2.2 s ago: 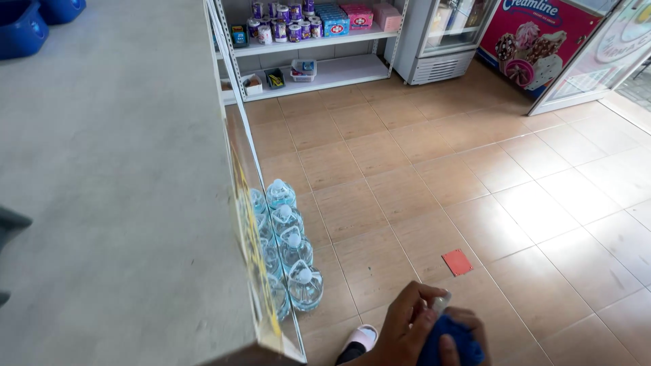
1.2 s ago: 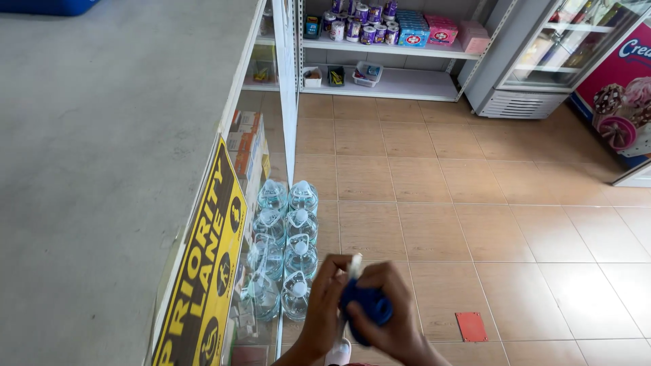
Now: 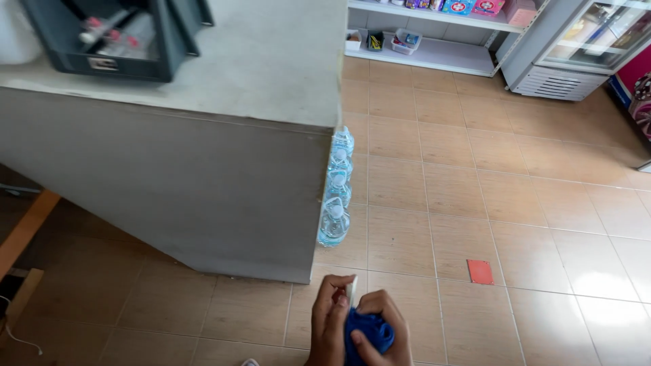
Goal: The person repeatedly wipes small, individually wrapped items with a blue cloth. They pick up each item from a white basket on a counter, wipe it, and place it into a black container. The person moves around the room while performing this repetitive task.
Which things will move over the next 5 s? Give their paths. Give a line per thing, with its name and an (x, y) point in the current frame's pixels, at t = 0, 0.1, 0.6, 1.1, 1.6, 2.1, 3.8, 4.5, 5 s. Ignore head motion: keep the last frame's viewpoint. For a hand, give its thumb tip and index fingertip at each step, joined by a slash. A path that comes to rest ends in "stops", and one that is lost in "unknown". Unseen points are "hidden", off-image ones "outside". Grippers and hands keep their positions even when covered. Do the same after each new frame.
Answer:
blue cloth: (368, 333) (359, 328) (257, 343) (235, 319) (208, 291) (183, 290) hidden hidden hidden
wrapped cannula packet with pink cap: (351, 295) (339, 306) (239, 332) (197, 325) (148, 281) (126, 277) hidden hidden hidden
left hand: (346, 298)/(355, 283) (332, 314)/(344, 297) (213, 337)/(249, 309) (196, 330)/(214, 300) (125, 279)/(174, 246) (129, 288)/(160, 235) (165, 13)/outside outside outside
right hand: (355, 332)/(363, 313) (344, 322)/(352, 305) (240, 333)/(253, 319) (222, 310)/(235, 297) (205, 274)/(215, 267) (177, 280)/(187, 271) unknown

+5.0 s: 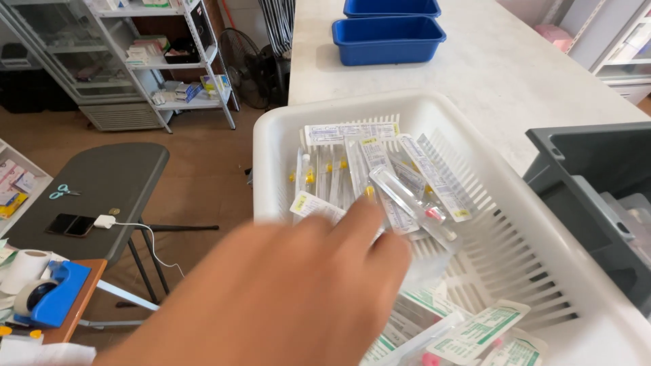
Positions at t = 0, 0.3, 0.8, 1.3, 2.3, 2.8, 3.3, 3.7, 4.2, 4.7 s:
wrapped cannula packet with pink cap: (422, 272) outside outside outside outside outside outside outside outside outside

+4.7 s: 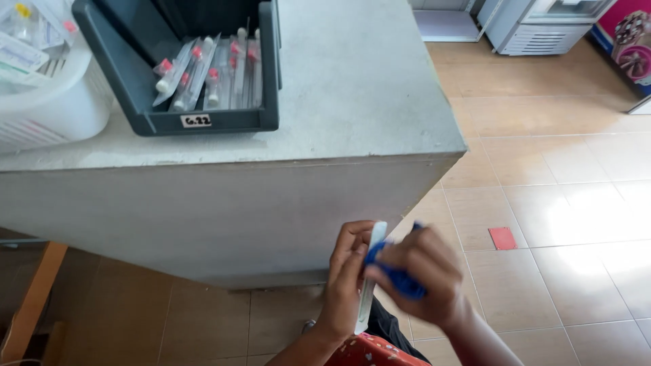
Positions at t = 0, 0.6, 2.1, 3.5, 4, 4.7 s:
blue cloth: (397, 272) (482, 256) (641, 306) outside (647, 212) (604, 221)
wrapped cannula packet with pink cap: (370, 277) (444, 238) (596, 310) outside (613, 196) (582, 174)
left hand: (359, 243)/(373, 225) (432, 235)/(440, 216) (582, 306)/(579, 281) (646, 247)/(644, 230) (609, 202)/(613, 188) (585, 180)/(583, 166)
right hand: (366, 272)/(385, 260) (452, 264)/(470, 251) (606, 309)/(626, 298) (646, 241)/(647, 236) (632, 204)/(637, 197) (599, 201)/(592, 194)

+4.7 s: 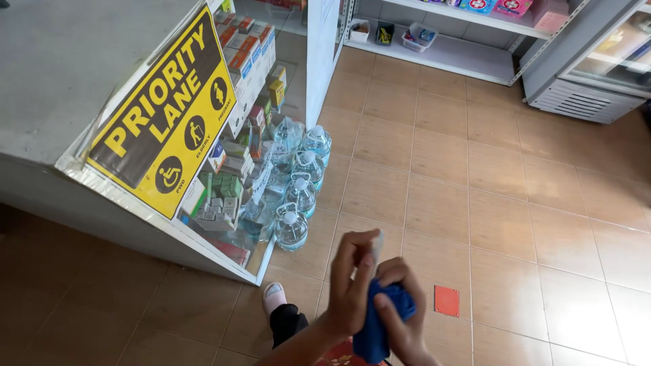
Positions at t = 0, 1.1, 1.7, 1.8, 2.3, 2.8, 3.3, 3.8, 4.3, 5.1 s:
blue cloth: (382, 318) (329, 312) (171, 320) (149, 303) (36, 347) (11, 280) (18, 202) outside outside outside
wrapped cannula packet with pink cap: (374, 254) (317, 276) (186, 276) (163, 302) (55, 324) (38, 259) (67, 200) (4, 210) outside outside
left hand: (374, 262)/(382, 245) (302, 288)/(307, 264) (143, 303)/(150, 272) (112, 326)/(122, 292) outside outside outside/(23, 152) outside outside outside
right hand: (386, 292)/(392, 282) (323, 289)/(324, 280) (164, 296)/(171, 285) (141, 287)/(147, 276) (28, 327)/(42, 316) (2, 272)/(20, 262) (7, 201)/(20, 196) outside outside outside

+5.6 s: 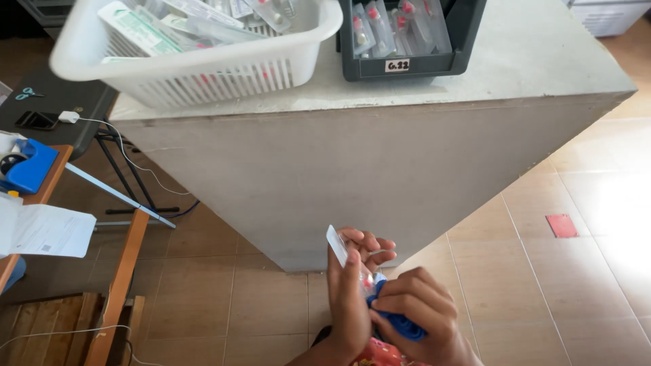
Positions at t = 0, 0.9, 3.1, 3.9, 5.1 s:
blue cloth: (397, 315) hidden (457, 259) (530, 327) (554, 323)
wrapped cannula packet with pink cap: (351, 264) outside (395, 40) stops
wrapped cannula packet with pink cap: hidden hidden (360, 265) (497, 283) (514, 337)
left hand: (351, 247)/(361, 234) outside (372, 277)/(386, 268) (488, 278)/(489, 272) (503, 296)/(507, 287)
right hand: (367, 310)/(379, 301) (560, 173)/(568, 162) (460, 264)/(458, 248) (518, 326)/(525, 309) (542, 301)/(548, 294)

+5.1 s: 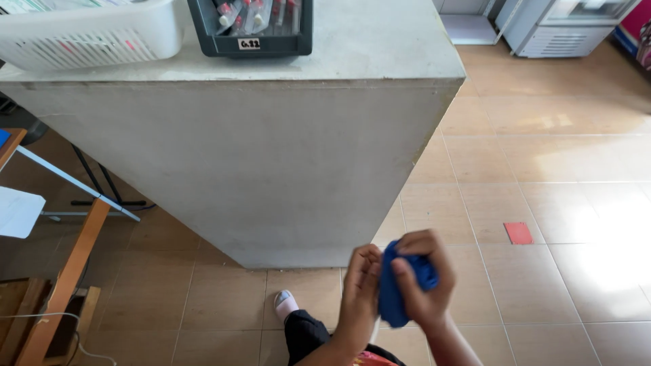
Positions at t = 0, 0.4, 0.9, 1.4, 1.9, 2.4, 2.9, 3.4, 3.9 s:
blue cloth: (404, 282) (415, 299) (406, 296) (411, 295) (404, 299) (391, 318) (435, 321) (442, 287) (429, 286)
wrapped cannula packet with pink cap: (378, 300) (387, 315) (385, 286) (386, 314) (380, 281) (375, 267) (410, 296) (420, 273) (399, 268)
left hand: (373, 261)/(381, 255) (388, 269)/(393, 264) (377, 276)/(385, 269) (380, 269)/(389, 262) (378, 248)/(388, 244) (369, 245)/(379, 240) (421, 279)/(427, 265) (426, 315)/(417, 244) (392, 272)/(416, 243)
right hand: (396, 262)/(403, 255) (413, 279)/(417, 267) (399, 275)/(404, 268) (394, 278)/(402, 274) (380, 291)/(392, 283) (375, 302)/(388, 295) (417, 308)/(424, 299) (424, 269)/(440, 270) (424, 261)/(437, 265)

